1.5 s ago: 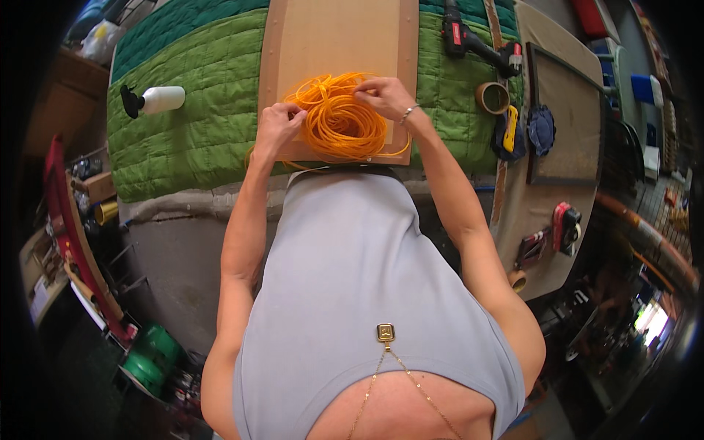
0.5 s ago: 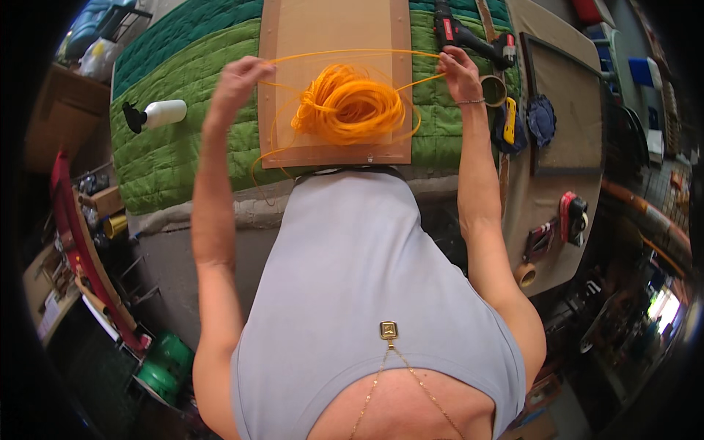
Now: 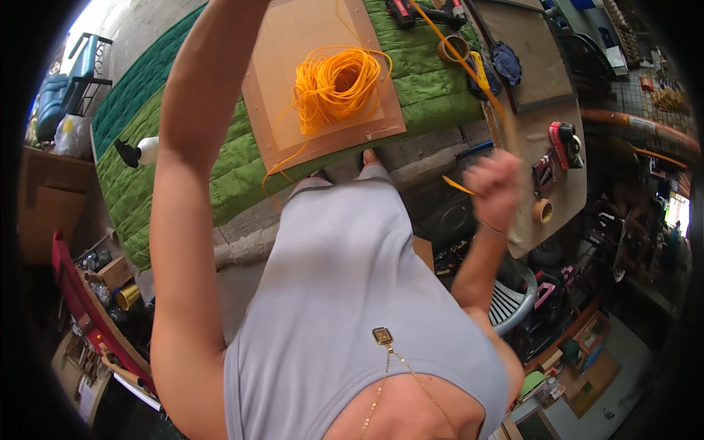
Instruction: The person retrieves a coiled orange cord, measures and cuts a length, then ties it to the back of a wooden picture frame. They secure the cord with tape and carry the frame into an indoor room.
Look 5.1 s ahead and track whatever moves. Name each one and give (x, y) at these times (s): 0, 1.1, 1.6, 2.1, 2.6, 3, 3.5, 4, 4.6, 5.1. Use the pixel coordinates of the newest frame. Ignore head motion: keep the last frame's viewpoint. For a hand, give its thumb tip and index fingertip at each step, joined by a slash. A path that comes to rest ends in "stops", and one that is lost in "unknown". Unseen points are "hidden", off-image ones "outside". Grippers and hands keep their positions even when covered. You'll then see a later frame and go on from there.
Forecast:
coiled orange cord: (336, 87) (204, 111) (209, 105) (201, 79) (235, 76) (238, 79) (238, 81) (217, 83) (214, 87) (214, 91)
left hand: outside (390, 86)/(392, 91) (304, 20)/(289, 14) outside (316, 1)/outside outside outside outside/(317, 5) outside outside/(313, 0)
right hand: (510, 163)/(500, 183) (439, 74)/(427, 84) (364, 7)/(362, 9) (334, 4)/(336, 5) (331, 3)/(333, 5) (323, 2)/(327, 5) outside outside outside/(325, 7) outside/(318, 3)

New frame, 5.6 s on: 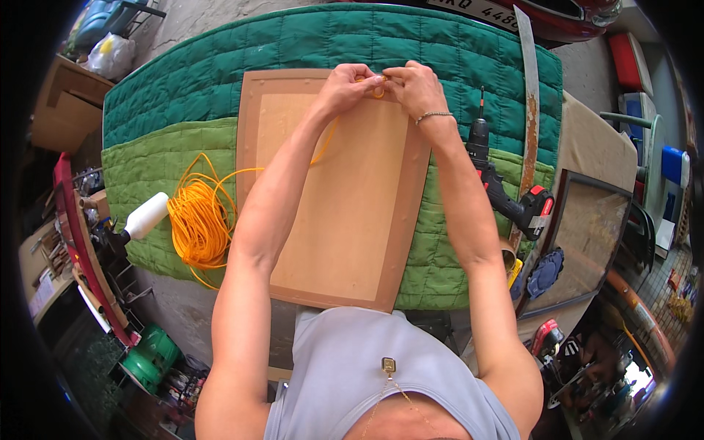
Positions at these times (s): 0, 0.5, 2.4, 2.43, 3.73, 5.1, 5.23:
coiled orange cord: (200, 221) (201, 221) (196, 216) (196, 216) (196, 217) (196, 196) (195, 195)
left hand: (380, 79)/(375, 85) (379, 73)/(376, 83) (391, 85)/(386, 90) (390, 85)/(386, 90) (389, 79)/(389, 79) (364, 83)/(369, 79) (367, 85)/(370, 83)
right hand: (389, 79)/(384, 73) (391, 99)/(393, 92) (390, 97)/(409, 77) (390, 96)/(408, 75) (387, 72)/(384, 62) (382, 74)/(381, 69) (383, 71)/(380, 66)

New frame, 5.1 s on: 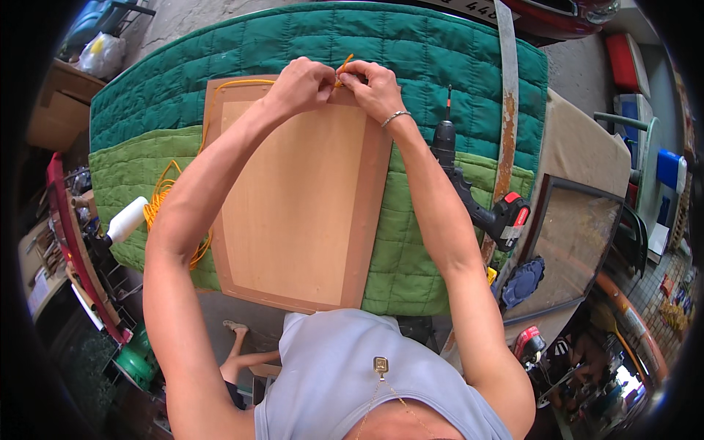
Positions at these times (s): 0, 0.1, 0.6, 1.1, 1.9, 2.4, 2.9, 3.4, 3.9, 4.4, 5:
coiled orange cord: (163, 206) (162, 205) (167, 218) (172, 221) (171, 222) (171, 223) (170, 222) stops
left hand: (325, 85)/(330, 81) (327, 87)/(331, 85) (333, 85)/(335, 82) (329, 87)/(331, 84) (333, 87)/(333, 84) (324, 81)/(325, 80) (326, 92)/(326, 88) (323, 88)/(331, 83) (324, 85)/(330, 79) (327, 91)/(323, 96) (331, 88)/(329, 83)
right hand: (342, 76)/(342, 70) (343, 72)/(342, 67) (347, 68)/(345, 63) (338, 70)/(337, 69) (342, 77)/(347, 76) (344, 78)/(339, 81) (349, 79)/(340, 85) (350, 79)/(341, 79) (346, 78)/(343, 71) (349, 80)/(346, 71) (347, 85)/(348, 75)

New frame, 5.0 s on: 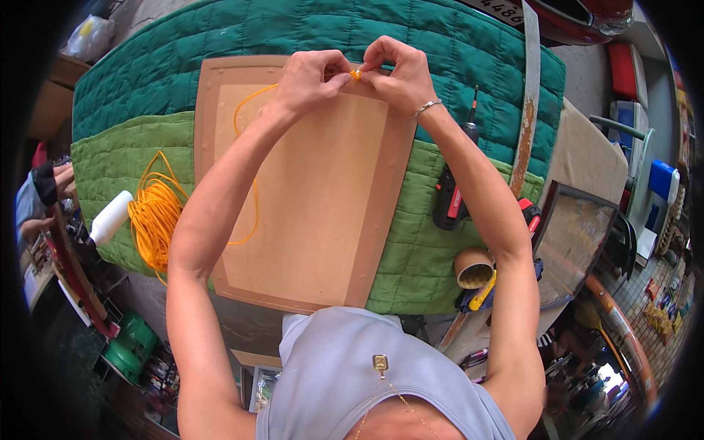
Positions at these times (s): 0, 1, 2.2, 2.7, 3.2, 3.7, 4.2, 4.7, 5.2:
coiled orange cord: (155, 221) (159, 221) (161, 226) (158, 228) (147, 215) (140, 216) (178, 239) (175, 239) (174, 235)
left hand: (347, 75)/(344, 70) (343, 69)/(338, 67) (330, 82)/(327, 78) (340, 85)/(332, 76) (327, 77)/(318, 93) (345, 62)/(341, 78) (337, 65)/(347, 67) (326, 66)/(337, 60) (335, 69)/(338, 71)
right hand: (366, 73)/(368, 62) (368, 65)/(360, 38) (358, 79)/(353, 64) (359, 78)/(355, 73) (352, 79)/(352, 71) (355, 68)/(355, 61) (358, 63)/(353, 68) (358, 63)/(356, 75) (354, 62)/(350, 69)

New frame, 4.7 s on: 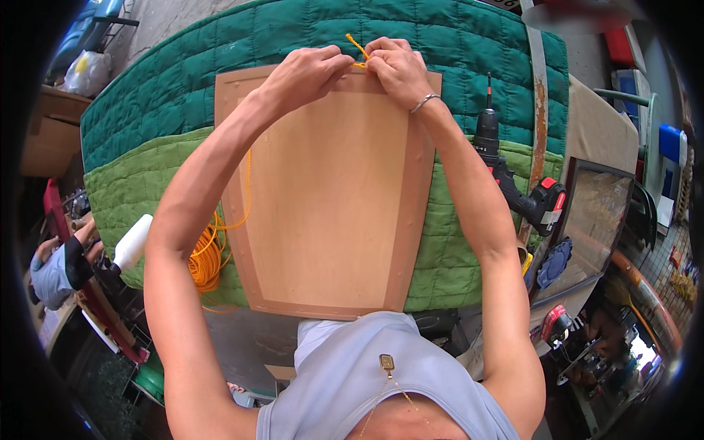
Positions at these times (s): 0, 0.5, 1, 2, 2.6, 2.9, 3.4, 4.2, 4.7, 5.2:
coiled orange cord: (206, 256) (204, 252) (174, 227) (178, 239) (168, 234) (172, 230) (171, 233) (168, 232) (184, 248) (190, 243)
left hand: (340, 70)/(350, 62) (350, 71)/(354, 73) (351, 63)/(349, 60) (355, 58)/(347, 51) (340, 74)/(342, 73) (343, 69)/(348, 61) (349, 65)/(344, 61) (334, 63)/(329, 59) (354, 72)/(348, 65) (352, 75)/(345, 76)
right hand: (371, 63)/(370, 76) (366, 63)/(363, 71) (367, 48)/(364, 46) (361, 65)/(348, 54) (357, 72)/(356, 66) (363, 60)/(359, 68) (361, 55)/(358, 43) (359, 63)/(347, 59) (357, 66)/(349, 58) (358, 76)/(356, 70)

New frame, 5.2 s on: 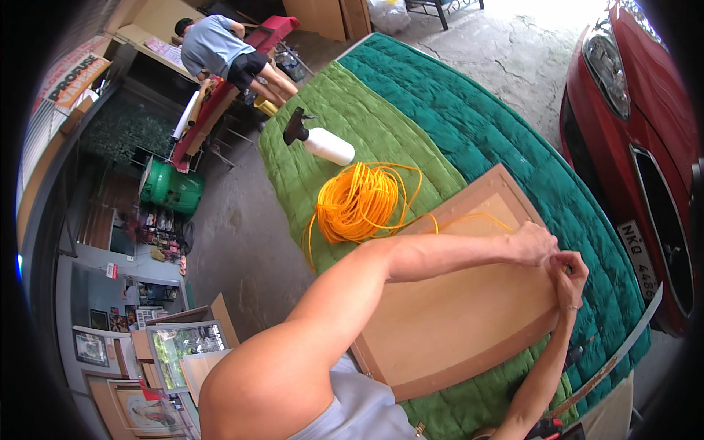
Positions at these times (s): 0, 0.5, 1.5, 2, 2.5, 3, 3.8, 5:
coiled orange cord: (357, 202) (384, 222) (357, 211) (358, 211) (351, 220) (330, 250) (351, 229) (338, 209)
yellow utility knife: outside outside outside outside outside outside outside (420, 347)
left hand: (548, 254)/(542, 250) (528, 263)/(522, 262) (381, 364)/(387, 362) (381, 367)/(381, 368) (382, 368)/(381, 367) (380, 370)/(376, 361) (430, 299)/(421, 295) (402, 310)/(406, 306)
right hand: (550, 259)/(553, 254) (517, 274)/(537, 261) (489, 345)/(508, 345) (504, 343)/(515, 343) (476, 347)/(491, 348) (399, 388)/(407, 386) outside (417, 353)/(427, 354)

